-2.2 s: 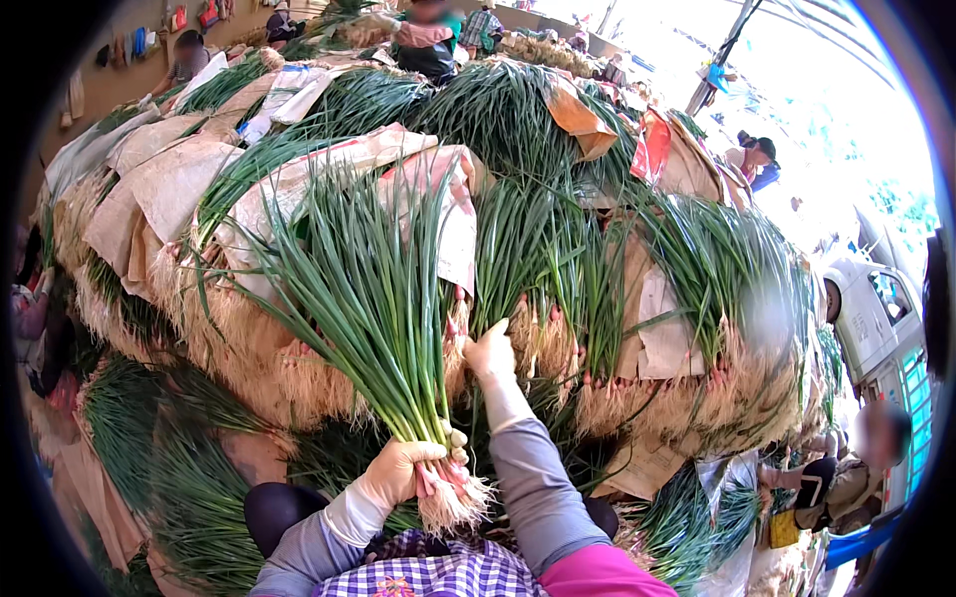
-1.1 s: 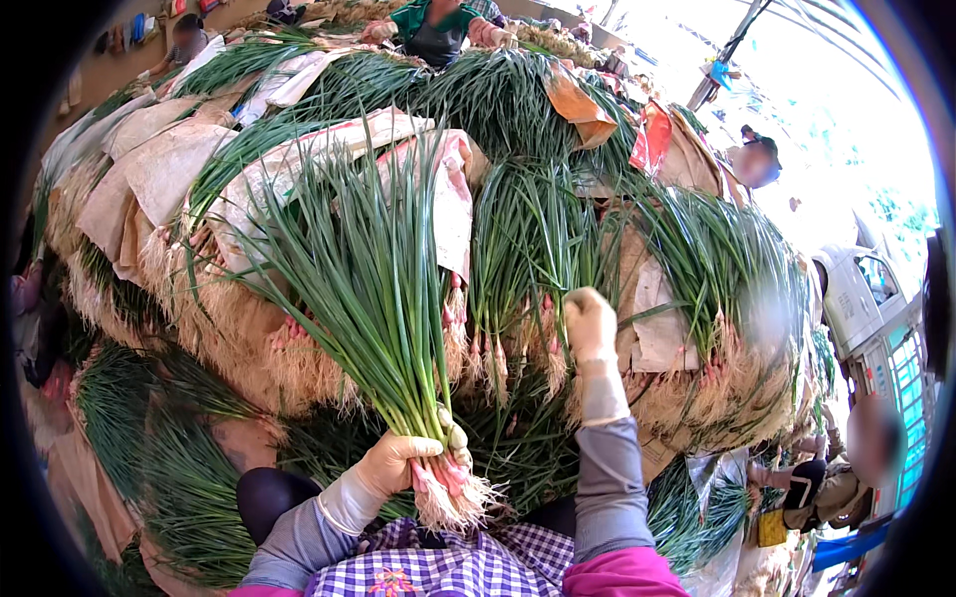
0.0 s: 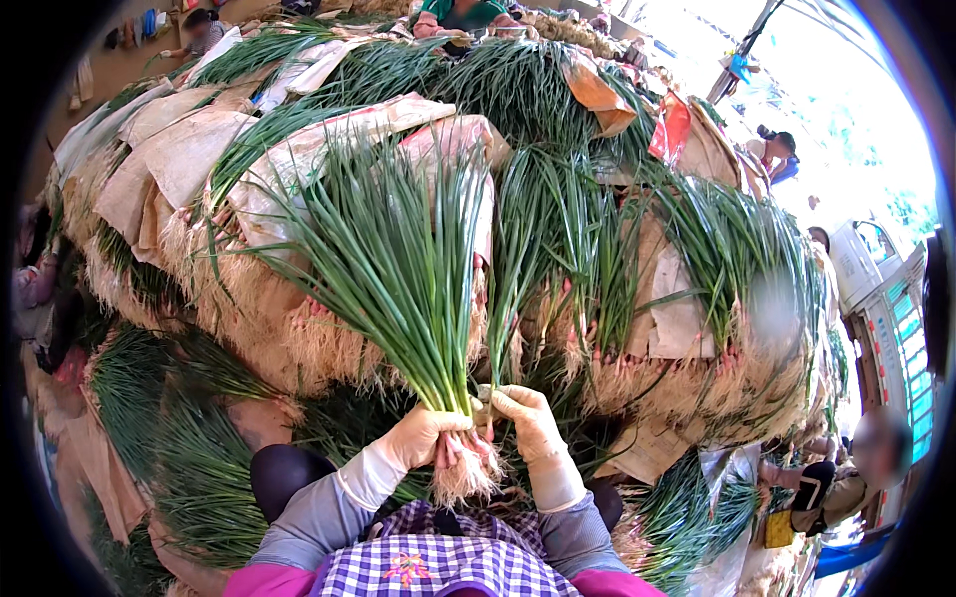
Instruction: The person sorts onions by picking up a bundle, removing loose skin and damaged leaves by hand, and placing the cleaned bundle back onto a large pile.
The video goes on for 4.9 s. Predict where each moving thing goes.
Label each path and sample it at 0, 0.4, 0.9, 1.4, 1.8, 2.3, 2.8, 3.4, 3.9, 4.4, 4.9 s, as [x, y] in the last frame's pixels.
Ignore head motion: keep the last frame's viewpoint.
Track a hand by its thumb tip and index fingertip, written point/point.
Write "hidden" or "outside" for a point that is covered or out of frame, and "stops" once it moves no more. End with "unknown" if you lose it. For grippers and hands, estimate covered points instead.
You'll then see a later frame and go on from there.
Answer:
large bunch of green onions: [415, 306] [404, 305] [419, 321] [418, 314] [412, 306] [419, 308] [415, 297] [413, 310] [397, 301] stops
left hand: [464, 425]/[479, 409] [457, 425]/[472, 410] [441, 436]/[486, 395] [434, 435]/[479, 404] [455, 420]/[474, 403] [448, 428]/[465, 407] [433, 431]/[477, 385] [450, 425]/[470, 407] [418, 424]/[436, 395] [426, 419]/[442, 395] [425, 417]/[441, 396]
right hand: [496, 392]/[486, 388] [485, 372]/[484, 376] [568, 317]/[576, 316] [582, 292]/[588, 291] [514, 380]/[515, 387] [490, 375]/[482, 374] [599, 280]/[598, 277] [481, 383]/[473, 373] [479, 375]/[489, 375] [576, 271]/[569, 276] [520, 288]/[532, 286]

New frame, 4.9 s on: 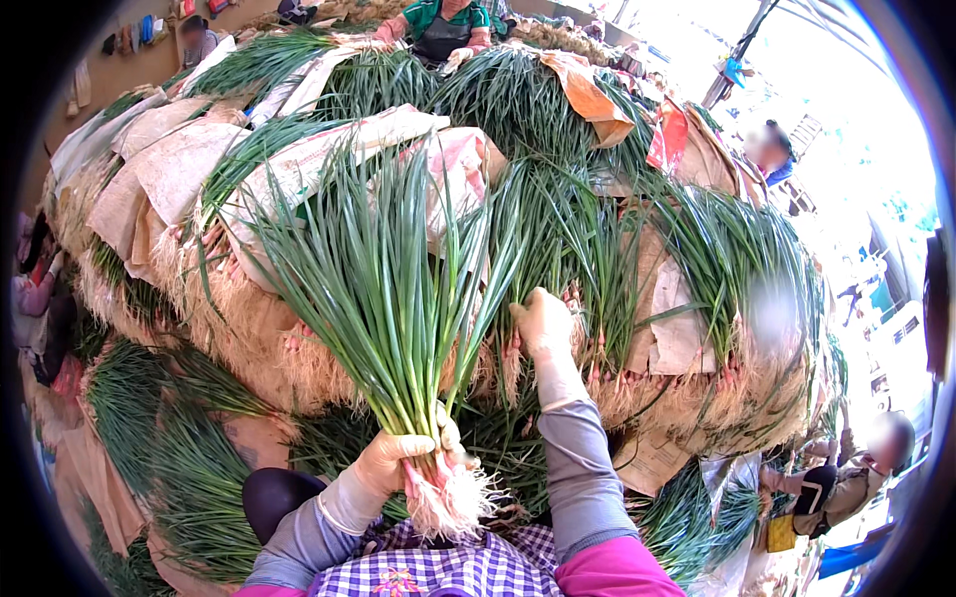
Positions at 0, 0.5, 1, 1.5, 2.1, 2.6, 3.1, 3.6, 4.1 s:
large bunch of green onions: [391, 328] [398, 332] [393, 328] [395, 327] [405, 330] [401, 328] [400, 331] [406, 328] [410, 332]
left hand: [423, 446]/[440, 424] [438, 445]/[457, 418] [425, 455]/[446, 425] [446, 442]/[460, 408] [444, 443]/[463, 425] [436, 447]/[455, 411] [435, 448]/[456, 414] [445, 448]/[466, 416] [446, 451]/[469, 426]
right hand: [518, 307]/[531, 304] [469, 403]/[469, 398] [533, 309]/[548, 289] [566, 337]/[558, 342] [467, 402]/[466, 399] [492, 351]/[506, 356] [523, 347]/[521, 348] [524, 398]/[525, 399] [512, 387]/[516, 390]

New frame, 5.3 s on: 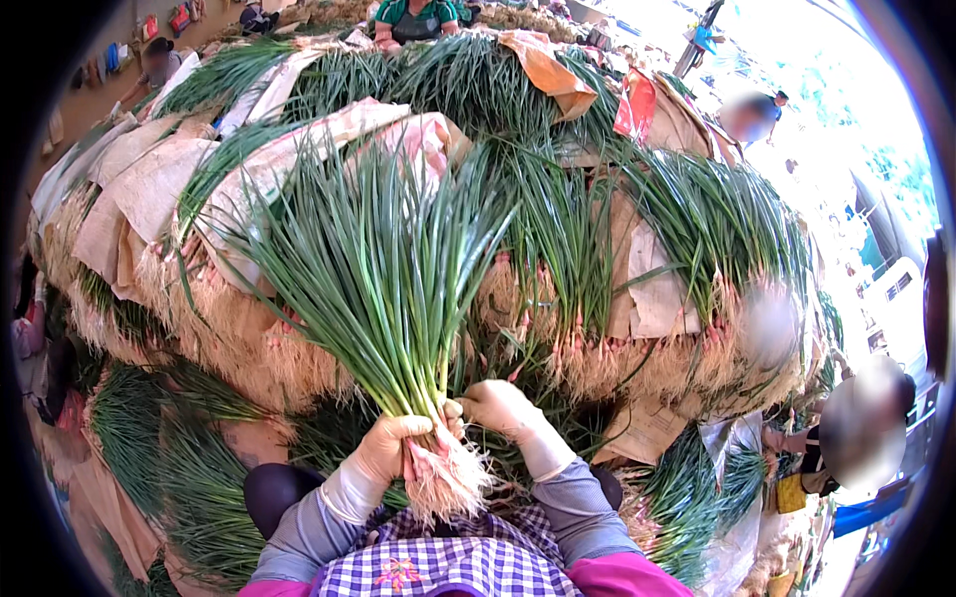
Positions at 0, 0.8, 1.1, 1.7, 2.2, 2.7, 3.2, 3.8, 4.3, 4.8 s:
large bunch of green onions: [388, 313] [350, 312] [346, 316] [369, 320] [363, 323] [364, 311] [367, 326] [362, 328] [378, 322] [383, 343]
left hand: [424, 428]/[445, 402] [408, 424]/[419, 399] [407, 438]/[418, 403] [426, 432]/[439, 407] [404, 436]/[426, 400] [389, 433]/[422, 382] [417, 437]/[436, 408] [386, 443]/[413, 414] [422, 429]/[453, 395] [490, 411]/[509, 390]
right hand: [459, 384]/[465, 386] [470, 301]/[476, 304] [495, 266]/[504, 272] [461, 384]/[465, 390] [467, 361]/[473, 357] [503, 278]/[510, 283] [475, 334]/[475, 344] [465, 373]/[460, 372] [483, 251]/[484, 248] [488, 482]/[488, 455]

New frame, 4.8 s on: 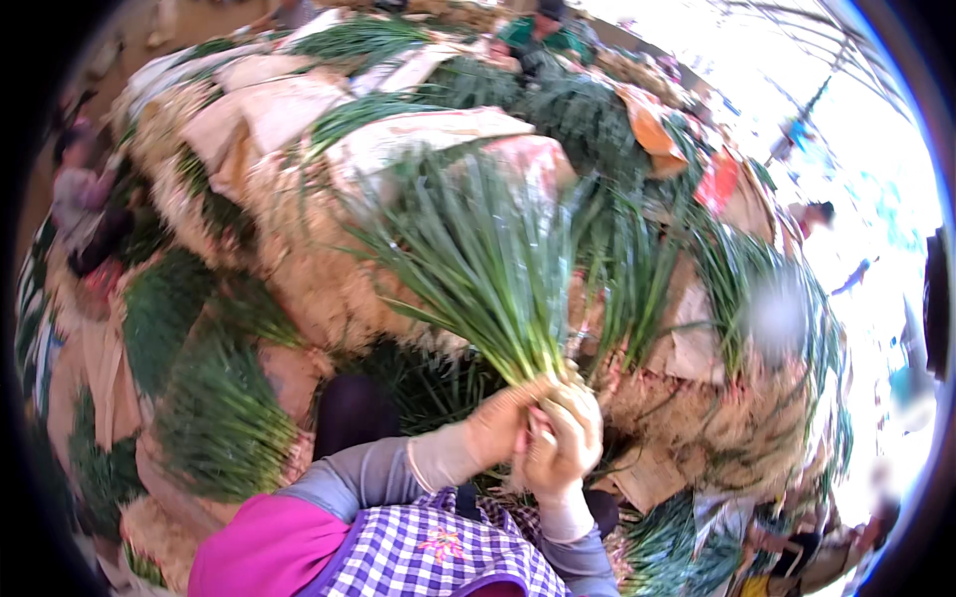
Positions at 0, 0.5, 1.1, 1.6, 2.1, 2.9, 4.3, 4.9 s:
large bunch of green onions: [493, 291] [318, 332] [121, 395] [210, 449] [239, 432] [236, 422] hidden hidden
left hand: [552, 376]/[569, 368] [476, 535]/[506, 475] [142, 426]/[145, 399] [258, 480]/[261, 468] [297, 453]/[306, 452] [255, 451]/[248, 453] [389, 317]/[393, 293] [539, 384]/[543, 375]
right hand: [538, 426]/[546, 403] [471, 562]/[544, 524] [302, 391]/[302, 398] [493, 381]/[484, 380] [501, 394]/[494, 393] [496, 404]/[489, 408] [623, 379]/[633, 371] [652, 343]/[648, 343]

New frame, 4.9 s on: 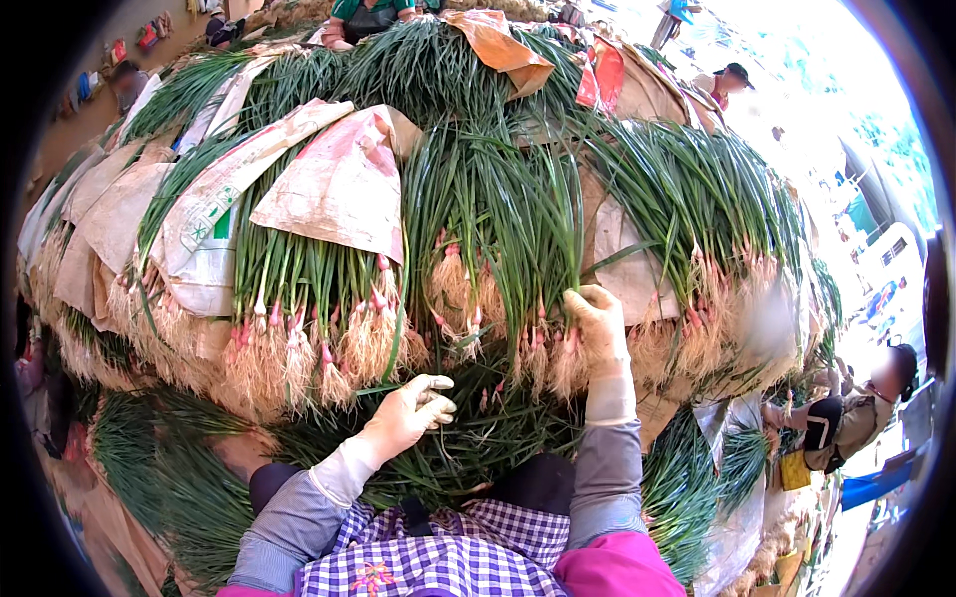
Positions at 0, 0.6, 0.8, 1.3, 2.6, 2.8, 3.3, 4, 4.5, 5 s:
small bunch of green onions: [574, 269] [407, 291] [374, 286] [391, 314] [357, 304] [348, 293] [308, 303] [316, 305] [360, 315] [436, 343]
left hand: [444, 403]/[449, 385] [427, 374]/[453, 354] [430, 380]/[448, 361] [433, 371]/[460, 363] [421, 385]/[419, 369] [421, 387]/[419, 370] [396, 371]/[390, 348] [412, 377]/[410, 352] [436, 391]/[436, 370] [487, 389]/[480, 383]
right hand: [569, 296]/[566, 296] [572, 278]/[570, 287] [603, 233]/[608, 223] [488, 359]/[494, 358] [604, 296]/[602, 293] [575, 312]/[591, 302] [561, 305]/[559, 298] [570, 337]/[577, 317] [572, 302]/[573, 296] [494, 361]/[495, 361]

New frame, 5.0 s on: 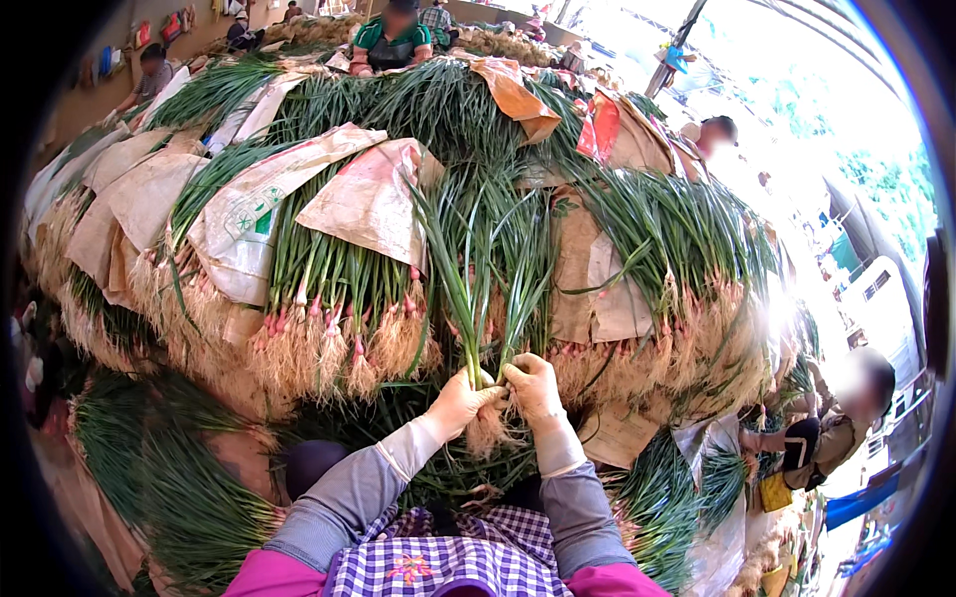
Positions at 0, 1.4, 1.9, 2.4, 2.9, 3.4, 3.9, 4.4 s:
small bunch of green onions: [478, 328] [216, 455] [198, 494] [111, 464] [211, 415] [203, 416] [185, 408] [185, 408]
single green onion: hidden hidden hidden hidden hidden hidden [502, 278] [464, 346]
left hand: [499, 386]/[492, 381] [271, 528]/[268, 492] [226, 545]/[239, 529] [141, 474]/[123, 461] [250, 431]/[252, 429] [256, 419]/[260, 428] [276, 378]/[277, 380] [455, 406]/[461, 407]
right hand: [503, 365]/[504, 366] [262, 538]/[232, 503] [258, 573]/[234, 569] [334, 471]/[320, 466] [395, 455]/[389, 449] [476, 361]/[473, 354] [493, 317]/[508, 310] [444, 396]/[445, 394]

